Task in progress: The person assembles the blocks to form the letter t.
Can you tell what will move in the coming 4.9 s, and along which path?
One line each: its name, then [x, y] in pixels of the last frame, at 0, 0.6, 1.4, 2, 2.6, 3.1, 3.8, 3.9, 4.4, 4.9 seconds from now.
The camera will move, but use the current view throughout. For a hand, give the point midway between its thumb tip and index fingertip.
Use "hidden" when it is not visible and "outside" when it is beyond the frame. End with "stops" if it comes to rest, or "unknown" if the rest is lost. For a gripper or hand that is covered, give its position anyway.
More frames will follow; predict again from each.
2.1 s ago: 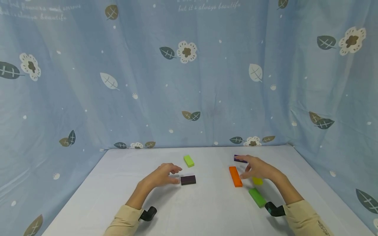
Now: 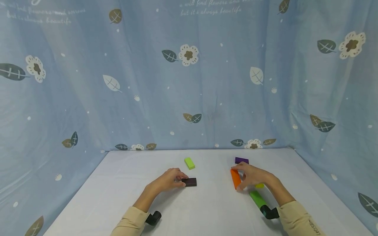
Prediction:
long orange block: [236, 180] [236, 179] [230, 177] [223, 178] [217, 179] [213, 178] [210, 179] stops
right hand: [234, 181] [233, 181] [227, 179] [220, 179] [213, 180] [210, 180] [207, 181] stops

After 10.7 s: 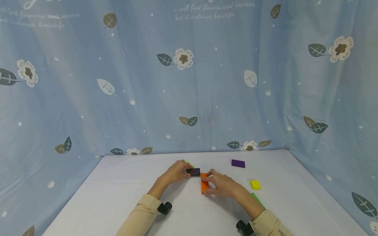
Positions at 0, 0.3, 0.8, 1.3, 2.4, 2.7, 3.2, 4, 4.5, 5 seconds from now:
left hand: [190, 174] [191, 172] [192, 173] [193, 173] [192, 173] [195, 175] [200, 184] [202, 187] stops

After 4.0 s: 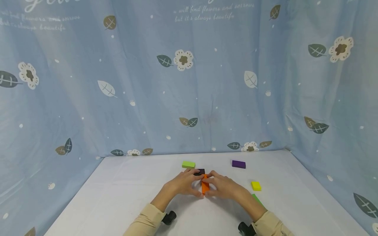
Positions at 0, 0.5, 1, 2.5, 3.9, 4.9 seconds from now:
right hand: [202, 191] [202, 190] [203, 188] [205, 169] [191, 165] [191, 166]

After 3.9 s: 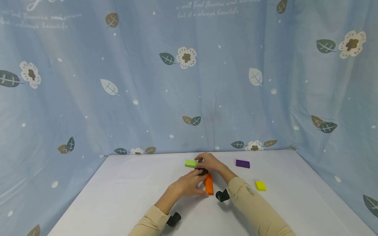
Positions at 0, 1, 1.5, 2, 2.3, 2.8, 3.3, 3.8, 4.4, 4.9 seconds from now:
light lime green block: [191, 164] [192, 164] [194, 161] [202, 160] [206, 161] [212, 164] [214, 168] [215, 169] stops
right hand: [194, 165] [195, 166] [196, 163] [205, 162] [210, 163] [215, 165] [217, 169] [219, 170] [219, 172] [219, 173]

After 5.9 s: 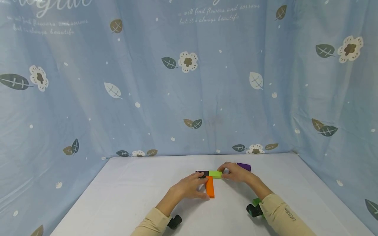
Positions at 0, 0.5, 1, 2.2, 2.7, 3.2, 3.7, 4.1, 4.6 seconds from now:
right hand: [219, 176] [219, 176] [219, 175] [233, 167] [239, 167] [242, 166] [244, 167] stops

